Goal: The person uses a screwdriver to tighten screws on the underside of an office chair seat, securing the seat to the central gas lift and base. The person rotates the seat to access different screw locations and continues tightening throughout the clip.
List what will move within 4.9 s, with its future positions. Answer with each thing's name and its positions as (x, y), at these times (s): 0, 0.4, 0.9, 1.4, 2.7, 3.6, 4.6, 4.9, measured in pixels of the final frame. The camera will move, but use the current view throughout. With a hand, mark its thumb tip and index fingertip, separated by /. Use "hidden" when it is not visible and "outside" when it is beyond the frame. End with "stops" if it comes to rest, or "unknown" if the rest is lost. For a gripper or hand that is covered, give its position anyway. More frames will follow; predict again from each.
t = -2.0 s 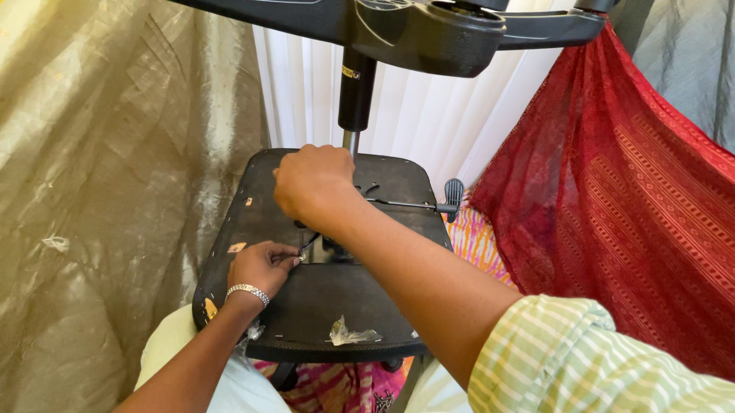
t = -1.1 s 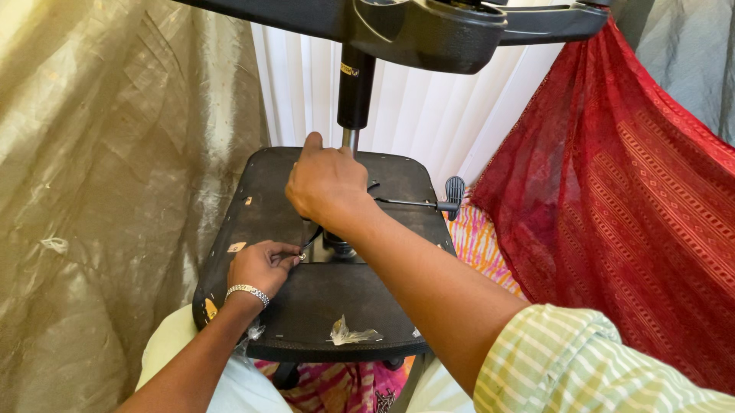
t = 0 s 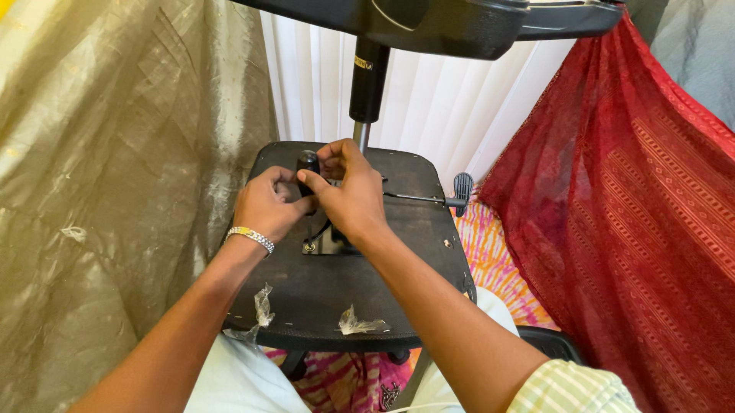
left hand: (315, 203)/(293, 190) (315, 196)/(287, 189) (307, 189)/(296, 185) (311, 196)/(299, 184) (308, 194)/(290, 180) (311, 195)/(300, 181) (314, 195)/(303, 181) (316, 192)/(290, 174)
right hand: (302, 175)/(324, 158) (302, 175)/(316, 156) (297, 180)/(311, 159) (310, 177)/(308, 147) (297, 179)/(299, 150) (316, 169)/(308, 144) (308, 167)/(304, 150) (294, 174)/(299, 148)

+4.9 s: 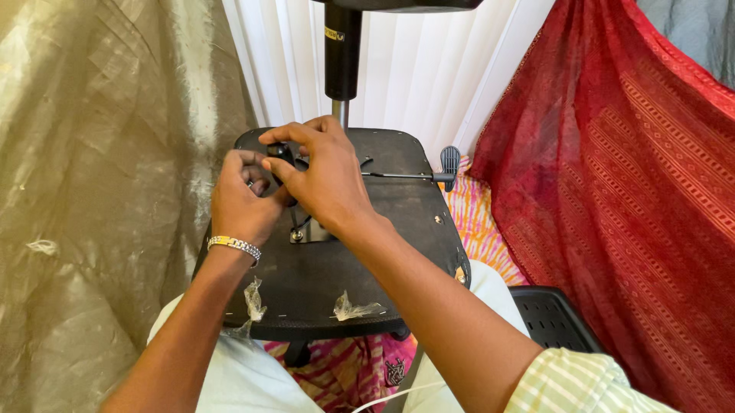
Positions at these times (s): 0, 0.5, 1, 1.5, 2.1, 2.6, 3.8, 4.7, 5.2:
handful of loose screws: (250, 185) hidden hidden hidden hidden hidden (247, 186) (229, 199) hidden
left hand: (295, 182)/(267, 165) (290, 183)/(261, 181) (289, 181)/(264, 175) (280, 179)/(260, 169) (290, 179)/(268, 154) (290, 176)/(264, 156) (272, 181)/(271, 168) (234, 183)/(252, 165) (287, 192)/(258, 185)
right hand: (268, 166)/(271, 137) (268, 167)/(269, 138) (267, 161)/(273, 135) (261, 171)/(265, 148) (266, 168)/(278, 140) (265, 171)/(270, 139) (279, 161)/(281, 133) (268, 164)/(265, 137) (260, 168)/(266, 155)

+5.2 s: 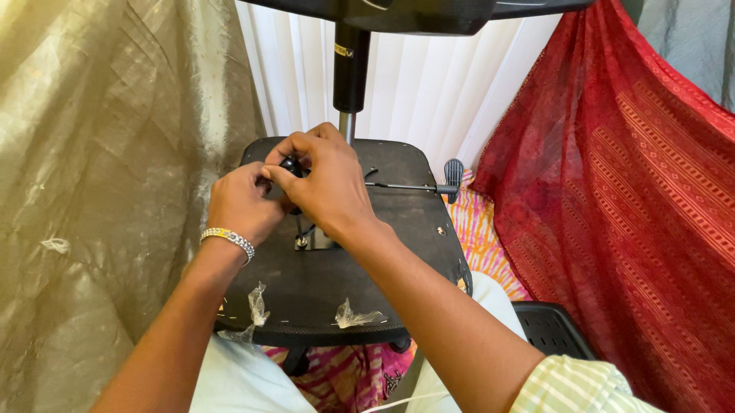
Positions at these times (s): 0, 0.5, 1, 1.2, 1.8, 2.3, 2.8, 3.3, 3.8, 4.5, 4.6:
black-handled screwdriver: (294, 187) (287, 178) (281, 180) (289, 179) (303, 187) (303, 194) (295, 170) (300, 202) (292, 195) stops
left hand: (295, 198)/(267, 191) (279, 182)/(265, 179) (285, 186)/(264, 178) (293, 197)/(278, 170) (299, 244)/(297, 234) (303, 247)/(301, 236) (301, 254)/(295, 245) stops
right hand: (272, 174)/(278, 162) (278, 176)/(280, 148) (266, 177)/(266, 157) (273, 174)/(277, 158) (292, 156)/(298, 145) (303, 123)/(296, 166) (264, 142)/(277, 157) (279, 143)/(290, 162) (280, 142)/(280, 158) (291, 127)/(289, 153) (298, 129)/(283, 155)

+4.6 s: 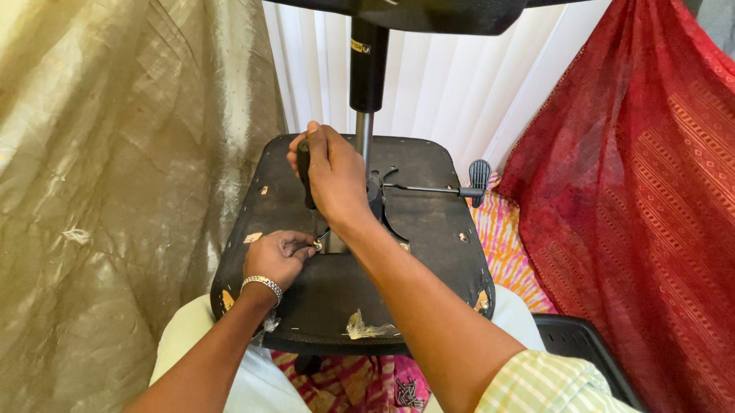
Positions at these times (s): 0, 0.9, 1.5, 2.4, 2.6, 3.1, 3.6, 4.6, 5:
black-handled screwdriver: (308, 189) (312, 188) (311, 189) (329, 178) (365, 202) (354, 244) (376, 264) (339, 221) (342, 206)
silver screw with washer: (317, 245) (316, 241) (316, 244) (317, 242) (316, 243) (314, 246) (310, 243) (312, 232) (315, 209)
left hand: (311, 252)/(308, 241) (312, 247)/(309, 235) (311, 249)/(309, 237) (311, 249)/(308, 236) (312, 252)/(313, 233) (318, 252)/(312, 238) (309, 235)/(307, 233) (309, 226)/(311, 236) (309, 199)/(313, 212)
right hand: (314, 126)/(299, 152) (308, 144)/(303, 134) (306, 165)/(297, 138) (324, 146)/(321, 118) (355, 151)/(356, 131) (342, 255)/(345, 256) (345, 264)/(346, 254) (326, 222)/(329, 220) (321, 204)/(321, 203)

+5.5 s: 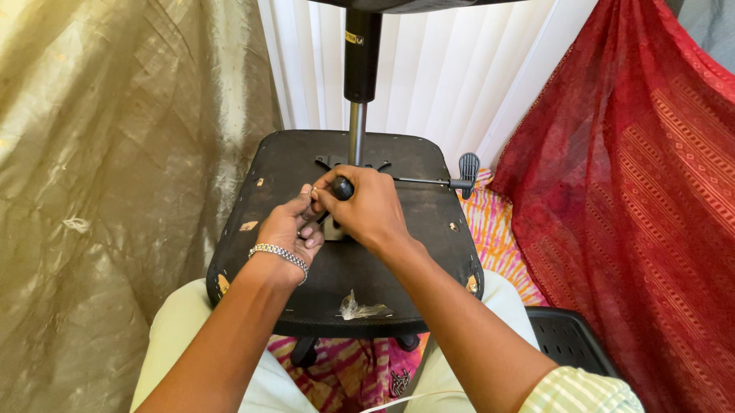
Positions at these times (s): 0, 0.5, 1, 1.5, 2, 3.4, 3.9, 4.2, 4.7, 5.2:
black-handled screwdriver: (342, 190) (344, 181) (380, 193) (398, 187) (409, 181) (403, 178) (405, 178) (404, 182) stops
left hand: (307, 191)/(310, 195) (298, 198)/(312, 183) (304, 222)/(313, 213) (331, 223)/(341, 225) (381, 233)/(380, 225) stops
right hand: (318, 191)/(319, 188) (316, 187)/(319, 183) (360, 156)/(354, 142) (387, 164)/(398, 150) (400, 158)/(409, 147) (400, 151)/(419, 126) (397, 160)/(413, 133) (400, 151)/(411, 132) (401, 154)/(410, 133) (405, 157)/(413, 137)

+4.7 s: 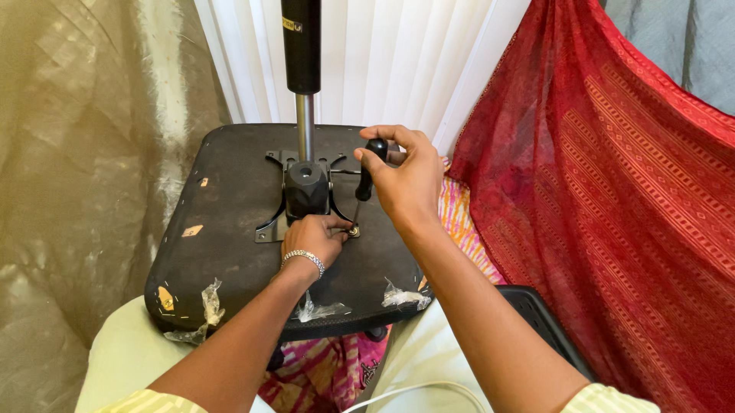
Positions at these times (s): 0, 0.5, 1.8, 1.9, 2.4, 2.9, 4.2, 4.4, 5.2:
black-handled screwdriver: (366, 184) (369, 187) (374, 190) (374, 191) (369, 190) (375, 203) (368, 189) (367, 173) (382, 140)
silver screw with washer: (355, 232) (349, 230) (343, 183) (343, 182) (341, 121) (341, 121) (341, 121) (341, 121) (364, 85)
left hand: (345, 235)/(349, 226) (345, 236)/(348, 225) (348, 235)/(353, 225) (345, 236)/(351, 225) (342, 234)/(343, 229) (328, 236)/(339, 239) (322, 217)/(322, 204) (322, 200)/(323, 186) (350, 189)/(348, 180)
right hand: (360, 154)/(368, 132) (364, 157)/(371, 135) (373, 170)/(370, 169) (373, 171)/(372, 171) (362, 171)/(367, 166) (374, 172)/(379, 165) (367, 196)/(368, 180) (365, 180)/(366, 158) (382, 138)/(385, 122)

